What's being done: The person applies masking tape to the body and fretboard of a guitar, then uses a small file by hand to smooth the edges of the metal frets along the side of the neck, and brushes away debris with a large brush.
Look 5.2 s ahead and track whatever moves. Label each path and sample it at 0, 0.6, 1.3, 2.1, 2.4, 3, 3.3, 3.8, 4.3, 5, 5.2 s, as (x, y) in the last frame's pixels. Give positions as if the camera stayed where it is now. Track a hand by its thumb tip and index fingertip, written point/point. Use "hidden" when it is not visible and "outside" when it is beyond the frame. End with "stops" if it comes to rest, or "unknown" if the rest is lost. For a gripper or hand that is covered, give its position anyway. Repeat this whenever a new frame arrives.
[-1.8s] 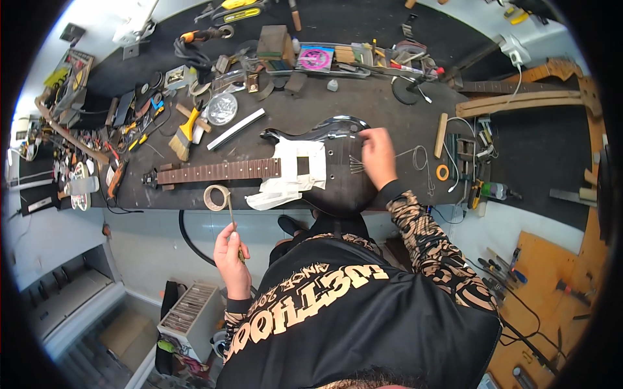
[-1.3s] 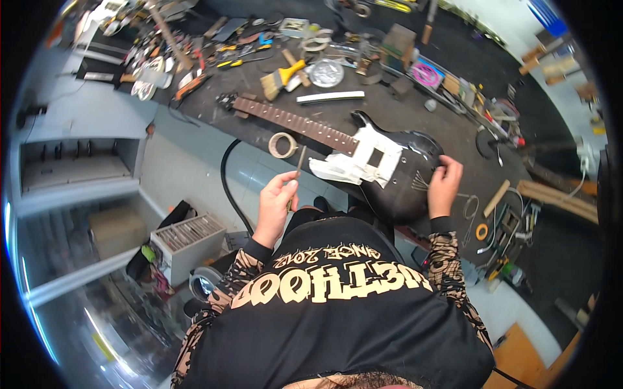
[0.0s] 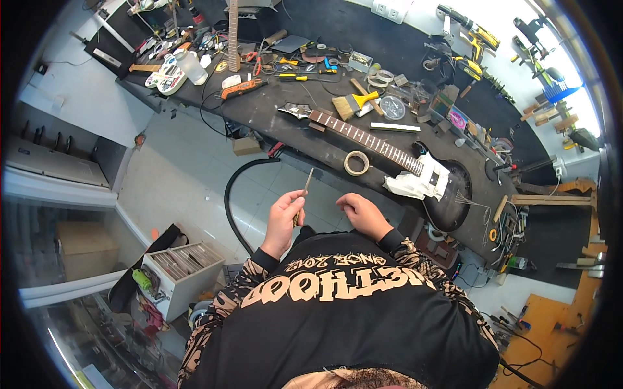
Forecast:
small metal file: (305, 190) (296, 156) (301, 142) (316, 131) (321, 132) (324, 149) (320, 127) (302, 153) (290, 169) (302, 156) (292, 152)
large yellow-handled paintbrush: (353, 103) (353, 103) (348, 102) (355, 95) (357, 104) (368, 127) (423, 145) (410, 157) (355, 152) (338, 130) (329, 127)
left hand: (301, 198)/(308, 193) (295, 162)/(300, 158) (298, 152)/(300, 148) (312, 138)/(316, 138) (316, 142)/(320, 141) (322, 156)/(323, 155) (316, 131)/(318, 129) (296, 158)/(300, 156) (286, 175)/(290, 174) (297, 163)/(301, 161) (288, 161)/(291, 159)
right hand: (347, 207)/(340, 203) (363, 164)/(359, 161) (348, 106)/(351, 95) (358, 111)/(358, 97) (362, 120)/(361, 106) (364, 148)/(364, 132) (419, 153)/(422, 148) (411, 164)/(413, 154) (365, 159)/(365, 146) (347, 134)/(345, 124) (336, 130)/(333, 122)

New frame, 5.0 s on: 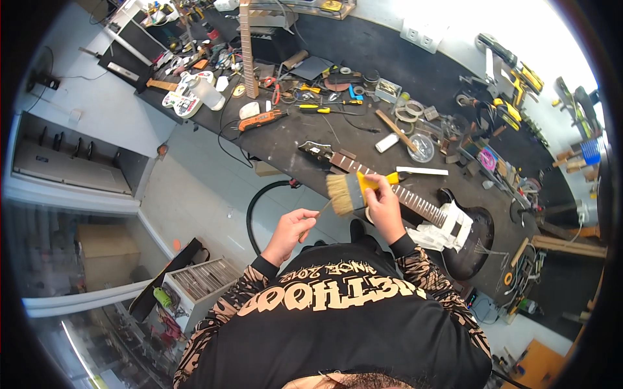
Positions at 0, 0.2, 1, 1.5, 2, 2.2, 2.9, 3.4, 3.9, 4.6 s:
small metal file: (320, 211) (310, 205) (313, 205) (323, 197) (328, 201) (335, 186) (362, 192) (393, 268) (420, 296) (451, 317)
large yellow-handled paintbrush: (358, 189) (348, 186) (353, 174) (363, 171) (365, 173) (381, 157) (398, 129) stops
left hand: (314, 219)/(319, 215) (305, 216)/(308, 211) (318, 211)/(315, 204) (325, 202)/(324, 200) (328, 203)/(331, 203) (334, 203)/(337, 201) (355, 206)/(358, 207) (383, 272)/(381, 274) (412, 297)/(408, 298) (445, 320)/(440, 320)
right hand: (368, 189)/(367, 177) (357, 185)/(354, 174) (359, 171)/(353, 162) (365, 168)/(360, 161) (368, 172)/(364, 162) (385, 159)/(385, 151) (406, 208)/(404, 209) (366, 323)/(365, 325) (358, 344)/(355, 340) outside

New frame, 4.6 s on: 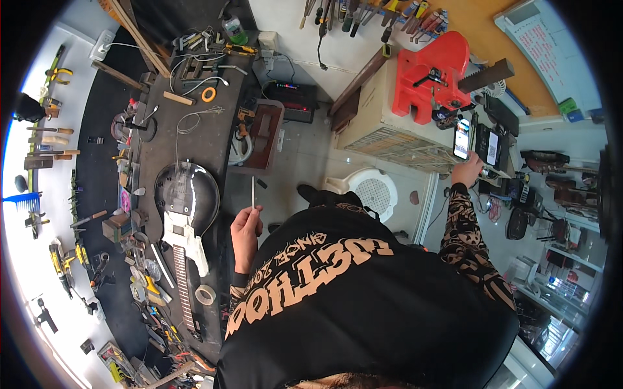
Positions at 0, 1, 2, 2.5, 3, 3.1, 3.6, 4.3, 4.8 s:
small metal file: (253, 195) (265, 190) (253, 211) (262, 218) (242, 225) (244, 224) (233, 235) (207, 287) (201, 316)
left hand: (255, 209)/(262, 208) (267, 205)/(271, 203) (259, 225)/(266, 226) (265, 229)/(266, 223) (244, 243)/(247, 239) (245, 242)/(248, 238) (236, 254)/(239, 249) (211, 301)/(212, 295) (205, 325)/(207, 322)
right hand: (464, 163)/(469, 154) (293, 188)/(288, 189) (246, 185)/(250, 186) (266, 221)/(260, 218) (252, 186)/(251, 182) (248, 193)/(245, 190) (245, 199)/(240, 196) (212, 264)/(206, 261) (197, 303)/(194, 302)

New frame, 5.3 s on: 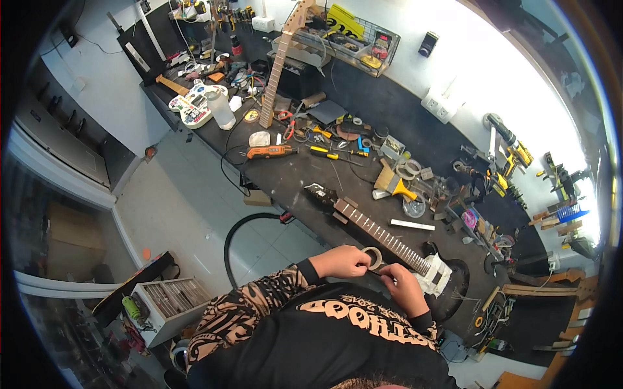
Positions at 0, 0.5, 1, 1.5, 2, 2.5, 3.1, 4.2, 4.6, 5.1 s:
small metal file: (374, 273) (339, 237) (318, 220) (299, 204) (349, 219) (386, 249) (384, 248) (386, 238) (390, 252) (377, 247)
small black wire brush: hidden hidden hidden (387, 22) (411, 222) (403, 262) (404, 248) (401, 266) stops
left hand: (363, 269)/(364, 268) (327, 251)/(330, 252) (283, 224)/(281, 229) (291, 217)/(290, 223) (341, 225)/(342, 234) (378, 255)/(377, 264) (373, 255)/(370, 265) (380, 251)/(379, 260) (383, 249)/(388, 250) (370, 254)/(378, 251)
right hand: (384, 278)/(385, 273) (397, 175)/(395, 172) (369, 44)/(371, 43) (397, 39)/(399, 39) (415, 228)/(407, 235) (411, 267)/(407, 269) (411, 258)/(407, 263) (407, 277)/(400, 282) stops

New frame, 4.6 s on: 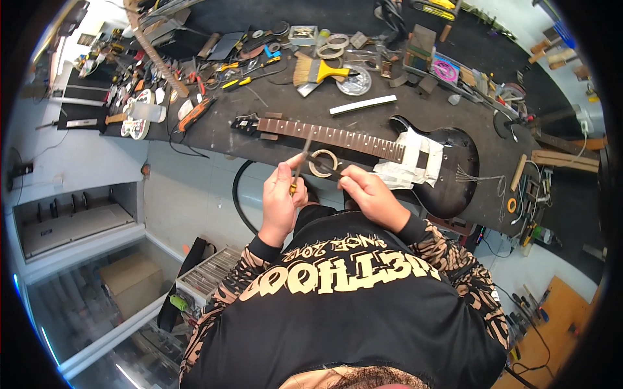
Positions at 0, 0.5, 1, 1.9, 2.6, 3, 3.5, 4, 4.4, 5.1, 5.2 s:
small metal file: (303, 158) (282, 158) (289, 166) (298, 171) (298, 174) (293, 173) (290, 179) (294, 183) (292, 177) (287, 169) (297, 176)
small black wire brush: (330, 170) (332, 170) (336, 164) (311, 182) (308, 185) (325, 170) (334, 162) (332, 164) (341, 163) (343, 170) (340, 167)
left hand: (282, 160)/(307, 155) (273, 172)/(290, 162) (286, 191)/(290, 177) (285, 195)/(290, 187) (281, 197)/(285, 187) (280, 195)/(286, 185) (272, 201)/(278, 191) (278, 202)/(284, 192) (278, 197)/(284, 187) (274, 191)/(280, 184) (283, 193)/(289, 186)
right hand: (341, 183)/(341, 186) (343, 181)/(343, 187) (338, 167)/(339, 173) (325, 188)/(329, 195) (330, 189)/(333, 191) (340, 177)/(344, 183) (347, 166)/(350, 178) (347, 168)/(351, 180) (353, 167)/(357, 179) (356, 173)/(359, 180) (351, 173)/(355, 179)

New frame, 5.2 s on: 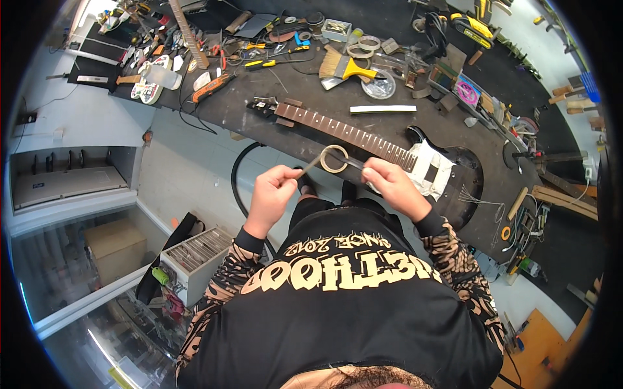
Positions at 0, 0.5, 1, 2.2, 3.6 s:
small metal file: (311, 166) (262, 159) (268, 199) (376, 203) (384, 162)
small black wire brush: (354, 164) (374, 119) (347, 102) stops
left hand: (294, 181)/(300, 175) (255, 174)/(264, 166) (261, 205)/(269, 199) (366, 221)/(368, 210) (374, 183)/(381, 165)
right hand: (365, 172)/(366, 179) (384, 127)/(384, 125) (363, 107)/(358, 103) (372, 204)/(372, 211) (401, 174)/(390, 156)

